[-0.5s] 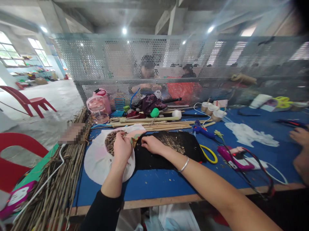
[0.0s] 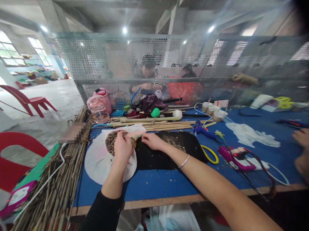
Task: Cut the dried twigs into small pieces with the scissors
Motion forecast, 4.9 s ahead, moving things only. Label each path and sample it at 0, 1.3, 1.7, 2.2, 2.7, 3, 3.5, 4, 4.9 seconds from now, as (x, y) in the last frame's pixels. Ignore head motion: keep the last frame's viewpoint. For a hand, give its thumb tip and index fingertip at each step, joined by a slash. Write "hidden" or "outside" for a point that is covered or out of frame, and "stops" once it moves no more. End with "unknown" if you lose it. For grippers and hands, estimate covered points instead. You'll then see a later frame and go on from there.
black cloth: (170, 150) (179, 150) (177, 149) (169, 150) (158, 146) (160, 151) (161, 149) (171, 146) (173, 137)
red and yellow scissors: (209, 154) (209, 154) (209, 154) (209, 154) (209, 154) (209, 154) (209, 154) (209, 154) (207, 147)
white cloth-lined bowl of twig pieces: (112, 153) (119, 150) stops
left hand: (127, 136)/(127, 132) (161, 155)/(162, 152) (143, 152)/(144, 152) (137, 160)/(136, 159) (137, 162)/(138, 161) (137, 162)/(138, 162) (138, 162)/(138, 162) (139, 161)/(139, 160) (164, 137)/(164, 143)
right hand: (143, 139)/(143, 142) (184, 162)/(183, 162) (170, 164)/(168, 155) (195, 149)/(199, 152) (152, 148)/(157, 149) (168, 145)/(172, 142) (172, 144)/(167, 137) (187, 135)/(186, 134) (198, 151)/(202, 145)

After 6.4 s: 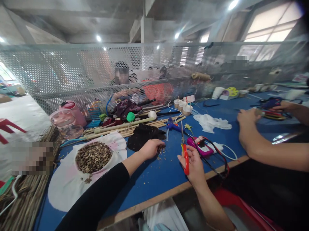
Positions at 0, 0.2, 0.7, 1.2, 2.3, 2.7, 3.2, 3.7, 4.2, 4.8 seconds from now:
red and yellow scissors: (184, 150) (184, 150) (184, 150) (183, 151) (178, 154) (179, 156) (141, 137) (129, 139) (135, 133) (134, 138)
white cloth-lined bowl of twig pieces: (91, 164) (91, 164) (91, 164) (91, 164) (92, 165) (117, 166) (122, 167) stops
left hand: (158, 147)/(167, 145) (162, 152)/(164, 145) (159, 142)/(161, 144) (163, 152)/(163, 155) (119, 164)/(120, 167) (150, 151)/(148, 152) (107, 141)/(104, 144) unknown
right hand: (178, 155)/(184, 148) (178, 155)/(184, 148) (178, 155)/(184, 148) (176, 155)/(184, 148) (175, 157)/(182, 148) (175, 158)/(182, 147) (144, 138)/(145, 133) (139, 142)/(135, 135) (139, 137)/(141, 131) (141, 143)/(136, 136)

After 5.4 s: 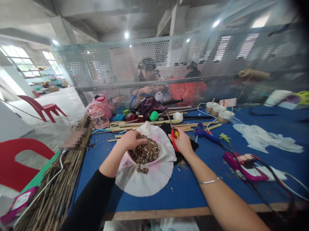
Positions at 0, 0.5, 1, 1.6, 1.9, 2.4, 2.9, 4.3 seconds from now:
red and yellow scissors: (173, 132) (166, 143) (168, 139) (170, 138) (169, 139) (155, 148) (154, 152) (153, 152)
left hand: (144, 141)/(141, 134) (138, 142)/(140, 141) (150, 143)/(152, 142) (152, 144)/(153, 144) (151, 141)/(151, 143) (143, 139)/(145, 144) (145, 143)/(147, 145) (143, 145)/(145, 146)
right hand: (170, 135)/(172, 129) (164, 137)/(160, 143) (166, 132)/(163, 137) (166, 133)/(163, 137) (165, 134)/(162, 137) (151, 160)/(151, 142) (148, 166)/(148, 144) (147, 161)/(148, 144)

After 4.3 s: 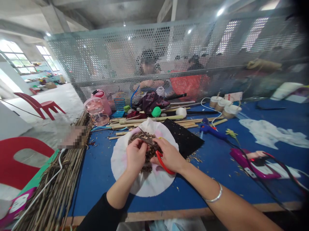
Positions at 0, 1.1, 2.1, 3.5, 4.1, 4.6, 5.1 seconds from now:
red and yellow scissors: (156, 150) (158, 150) (164, 142) (159, 146) (157, 150) stops
left hand: (146, 143)/(148, 144) (146, 141)/(147, 136) (151, 142)/(149, 141) (144, 139)/(146, 138) (144, 142)/(147, 148) (145, 141)/(146, 149) (147, 142)/(149, 148)
right hand: (150, 159)/(151, 141) (150, 158)/(150, 140) (156, 144)/(157, 136) (150, 157)/(151, 139) (149, 164)/(150, 140) (151, 160)/(151, 143) (151, 164)/(151, 142)

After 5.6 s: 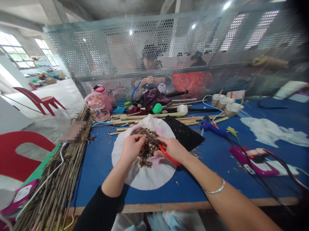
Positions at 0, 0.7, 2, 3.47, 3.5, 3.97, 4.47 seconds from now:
red and yellow scissors: (160, 145) (167, 137) (159, 143) (165, 137) (166, 137) (167, 136) (168, 135)
left hand: (144, 137)/(146, 141) (146, 140)/(148, 138) (147, 135)/(148, 134) (133, 135)/(135, 134) (132, 135)/(133, 134) (142, 142)/(145, 140) unknown
right hand: (154, 154)/(154, 143) (159, 142)/(161, 133) (151, 156)/(153, 137) (159, 142)/(160, 132) (159, 142)/(161, 132) (160, 139)/(162, 131) (162, 138)/(164, 131)

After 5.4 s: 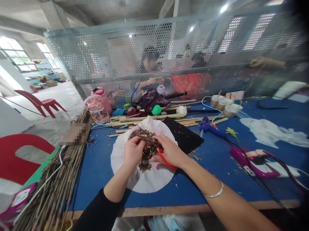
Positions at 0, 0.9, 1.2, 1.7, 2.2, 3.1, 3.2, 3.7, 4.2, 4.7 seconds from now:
red and yellow scissors: (157, 146) (157, 148) (157, 149) (164, 140) (164, 141) (162, 142) (161, 142) (158, 144) (159, 140) (160, 138)
left hand: (146, 139)/(148, 138) (146, 142)/(147, 146) (146, 142)/(145, 146) (150, 152)/(151, 143) (139, 140)/(138, 133) (144, 138)/(144, 142) (142, 135)/(142, 140) (142, 136)/(143, 143) (149, 139)/(148, 148) (152, 142)/(152, 150)
right hand: (151, 160)/(152, 139) (151, 161)/(151, 142) (151, 159)/(152, 148) (159, 145)/(159, 136) (159, 145)/(160, 136) (156, 147)/(158, 137) (155, 150)/(156, 138) (153, 151)/(153, 137) (150, 143)/(150, 136) (152, 142)/(152, 135)

